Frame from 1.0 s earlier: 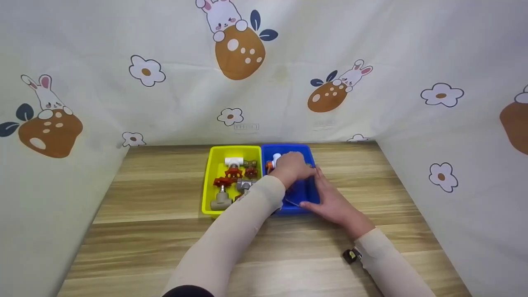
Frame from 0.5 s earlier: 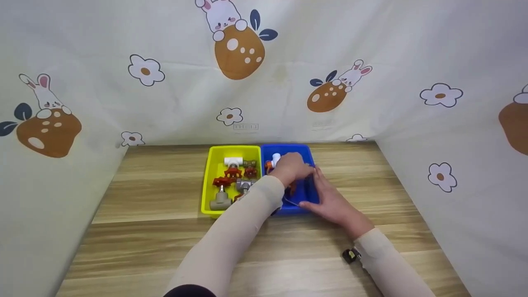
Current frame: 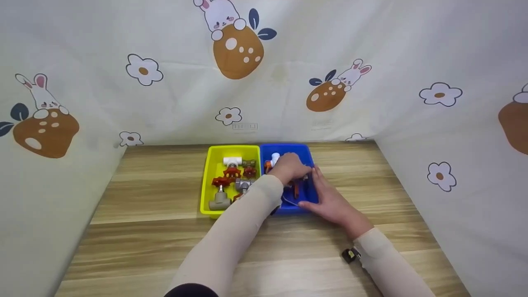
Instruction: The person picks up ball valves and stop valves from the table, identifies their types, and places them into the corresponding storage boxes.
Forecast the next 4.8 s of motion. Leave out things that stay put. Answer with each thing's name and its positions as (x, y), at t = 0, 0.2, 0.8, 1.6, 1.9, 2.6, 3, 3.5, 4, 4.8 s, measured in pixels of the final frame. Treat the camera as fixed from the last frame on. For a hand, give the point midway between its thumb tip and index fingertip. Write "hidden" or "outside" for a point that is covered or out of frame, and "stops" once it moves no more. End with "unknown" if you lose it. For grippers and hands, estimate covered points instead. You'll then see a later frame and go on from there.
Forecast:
left hand: (301, 171) (299, 170) (295, 170) (293, 170) (293, 171) (290, 171) (285, 171) (262, 169) (234, 169) unknown

